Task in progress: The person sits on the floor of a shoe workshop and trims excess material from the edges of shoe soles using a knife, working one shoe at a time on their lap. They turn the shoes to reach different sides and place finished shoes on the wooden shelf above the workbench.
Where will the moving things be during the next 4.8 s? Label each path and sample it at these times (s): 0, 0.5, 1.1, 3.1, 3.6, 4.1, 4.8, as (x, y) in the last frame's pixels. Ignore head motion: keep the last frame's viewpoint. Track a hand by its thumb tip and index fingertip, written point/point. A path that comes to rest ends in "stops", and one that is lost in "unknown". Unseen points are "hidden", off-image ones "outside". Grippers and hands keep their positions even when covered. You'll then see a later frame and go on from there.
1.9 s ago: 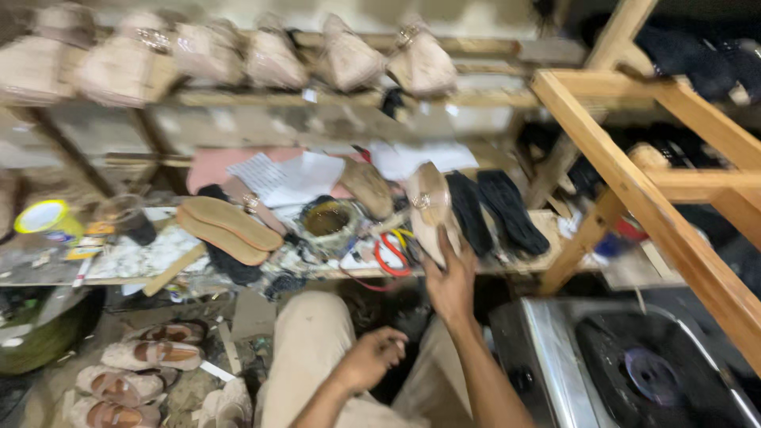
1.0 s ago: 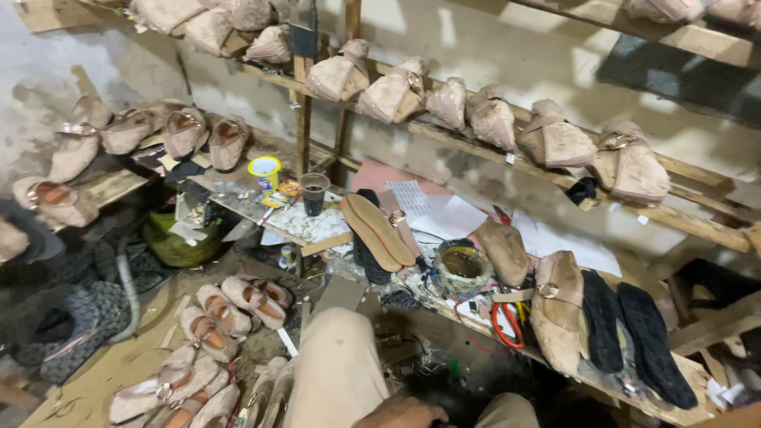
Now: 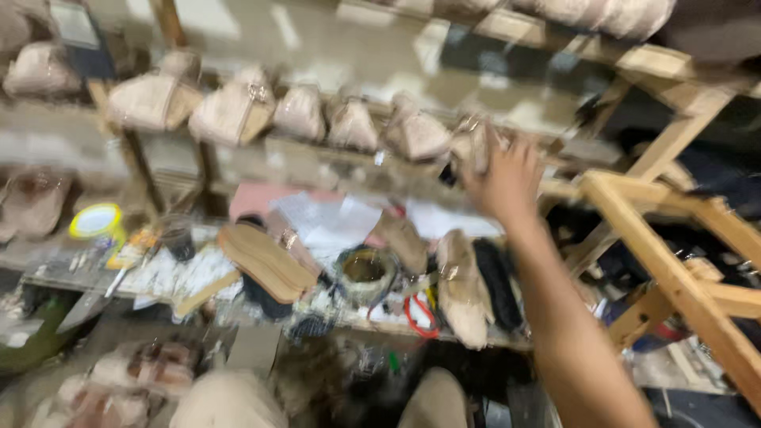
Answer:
left hand: outside/(339, 414) outside/(333, 408) (204, 95)/(187, 85) (124, 8)/outside outside (379, 98)/(383, 56) (390, 381)/(398, 372)
right hand: (458, 170)/(490, 122) (420, 148)/(425, 114) (413, 168)/(424, 129) unknown

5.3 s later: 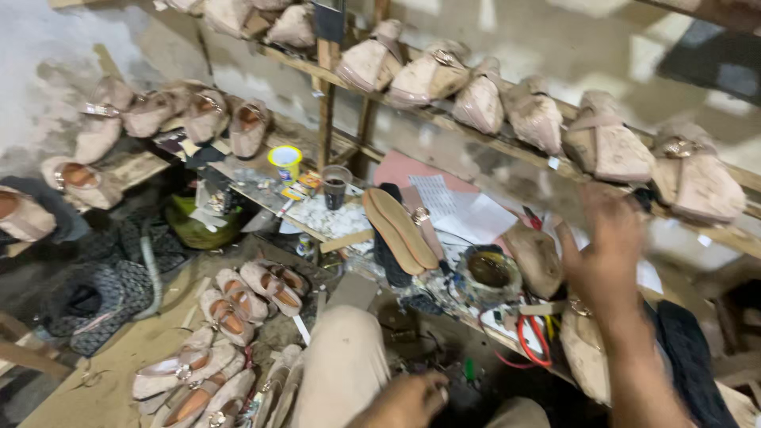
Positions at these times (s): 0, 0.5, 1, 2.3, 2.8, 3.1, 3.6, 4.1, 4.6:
beige buckled shoe with dark sole: (584, 351) (584, 351) (584, 351) (607, 339) (590, 393) (580, 418) outside outside (506, 351)
beige buckled shoe on a last: (696, 175) (691, 156) outside (710, 193) stops
left hand: (444, 396)/(445, 384) (428, 427)/(432, 408) outside/(431, 412) outside/(488, 411) outside/(589, 352) (580, 360)/(583, 346) outside (649, 427)/outside (506, 380)/(521, 304)
right hand: (558, 224)/(583, 188) (657, 242)/(675, 178) (756, 255)/outside (631, 335)/(631, 329) outside/(642, 422) outside outside outside outside

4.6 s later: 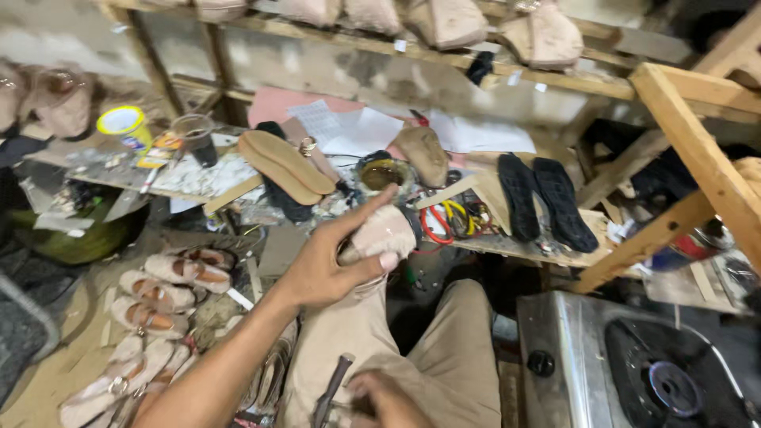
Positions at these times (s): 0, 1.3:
beige buckled shoe with dark sole: (383, 235) (317, 266)
dark metal hand tool: (332, 390) (435, 288)
left hand: (391, 262)/(390, 189) (336, 277)/(354, 208)
right hand: (350, 411)/(351, 381) (444, 276)/(414, 256)

